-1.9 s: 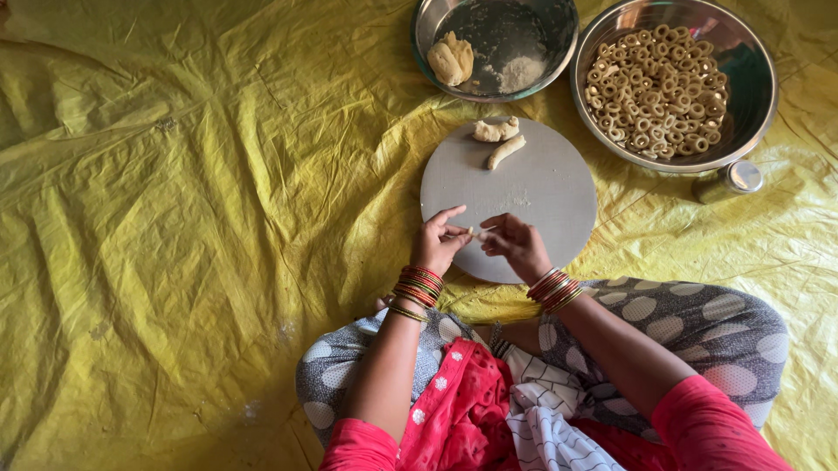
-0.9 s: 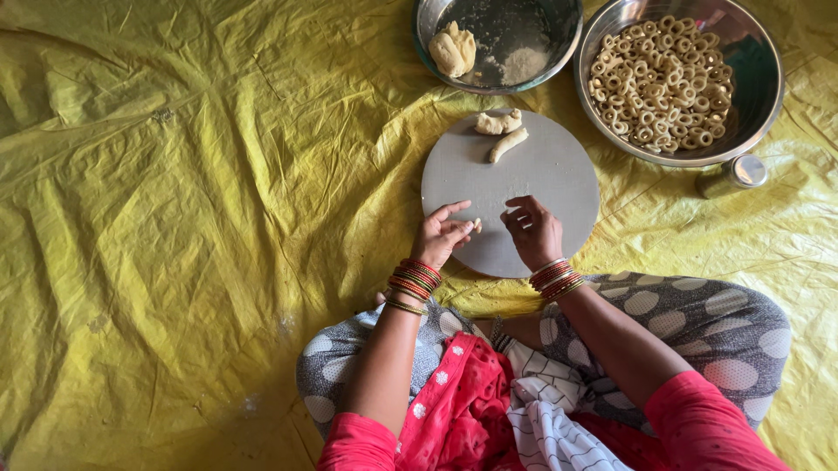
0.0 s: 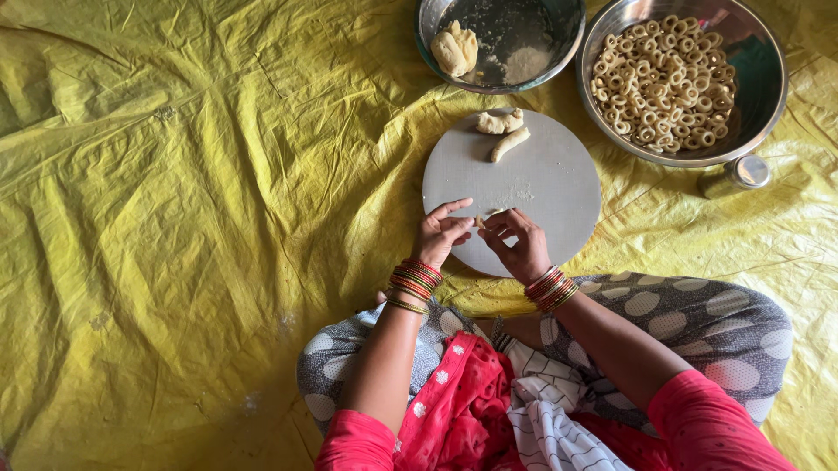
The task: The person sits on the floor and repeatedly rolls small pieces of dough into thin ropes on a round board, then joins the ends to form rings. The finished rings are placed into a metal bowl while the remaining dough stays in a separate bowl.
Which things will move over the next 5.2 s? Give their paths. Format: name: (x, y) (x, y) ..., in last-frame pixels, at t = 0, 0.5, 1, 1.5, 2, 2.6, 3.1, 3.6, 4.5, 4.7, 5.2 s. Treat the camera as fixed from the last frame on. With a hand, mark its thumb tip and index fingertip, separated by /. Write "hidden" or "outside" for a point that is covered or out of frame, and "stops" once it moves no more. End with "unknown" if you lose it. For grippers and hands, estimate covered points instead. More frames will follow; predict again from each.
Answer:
left hand: (470, 221)/(469, 203) (468, 220)/(466, 201) (475, 222)/(474, 204) (483, 228)/(478, 203) (469, 220)/(467, 199) (480, 230)/(471, 199) (474, 222)/(469, 195) (466, 218)/(467, 194) (457, 238)/(454, 222) (447, 237)/(450, 231) (437, 231)/(450, 217)
right hand: (482, 234)/(487, 222) (488, 230)/(490, 223) (487, 232)/(488, 224) (487, 231)/(493, 228) (500, 219)/(493, 221) (499, 218)/(493, 221) (495, 220)/(480, 212) (491, 225)/(484, 222) (495, 224)/(495, 203) (479, 239)/(476, 208) (500, 152)/(524, 127)

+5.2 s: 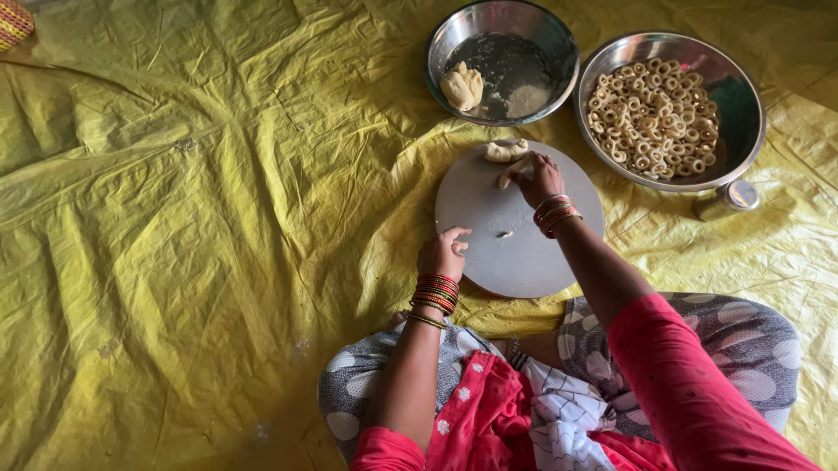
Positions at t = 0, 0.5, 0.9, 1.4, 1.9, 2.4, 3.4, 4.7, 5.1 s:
thick dough log: (513, 170) (507, 228) (513, 233) (512, 216) stops
left hand: (456, 246)/(469, 232) (475, 248)/(468, 235) (472, 250)/(481, 230) (547, 241)/(502, 223) (534, 248)/(533, 232) (485, 210)/(489, 214) (484, 211)/(489, 211) (482, 208)/(484, 213) (473, 209)/(481, 213)
right hand: (510, 173)/(533, 150) (520, 226)/(524, 219) (509, 233)/(511, 208) (588, 194)/(525, 180) (582, 188)/(520, 174) (546, 202)/(482, 201) (529, 208)/(478, 207) (535, 196)/(490, 187) (507, 209)/(510, 186)

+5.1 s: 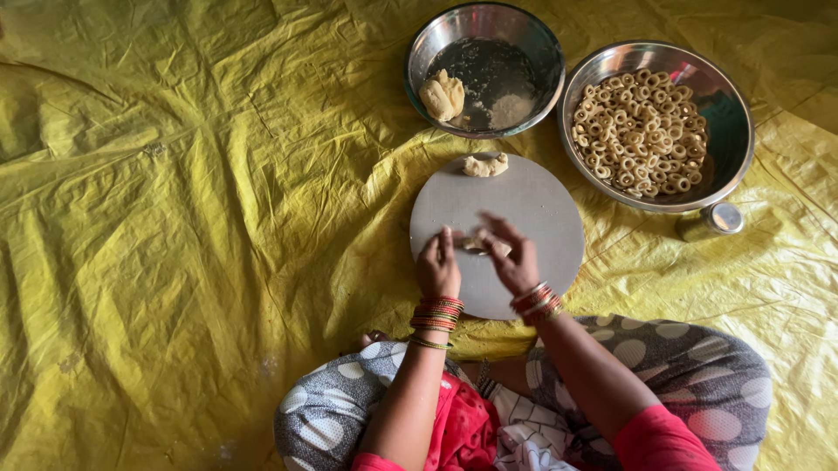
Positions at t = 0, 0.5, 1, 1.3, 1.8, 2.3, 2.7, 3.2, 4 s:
thick dough log: (482, 245) (493, 247) (506, 258) (509, 258) (490, 264) (472, 270) (457, 275) (481, 267) (522, 254)
left hand: (444, 233)/(453, 236) (453, 272)/(435, 233) (414, 247)/(384, 235) (467, 261)/(450, 229) (429, 249)/(400, 228) (427, 250)/(400, 230) (427, 246)/(400, 232) (431, 251)/(406, 231) (466, 242)/(430, 219)
right hand: (478, 236)/(483, 210) (494, 246)/(488, 230) (502, 252)/(514, 221) (501, 246)/(518, 216) (512, 227)/(547, 208) (518, 245)/(522, 204) (443, 264)/(466, 227) (474, 249)/(495, 212) (525, 191)/(568, 170)

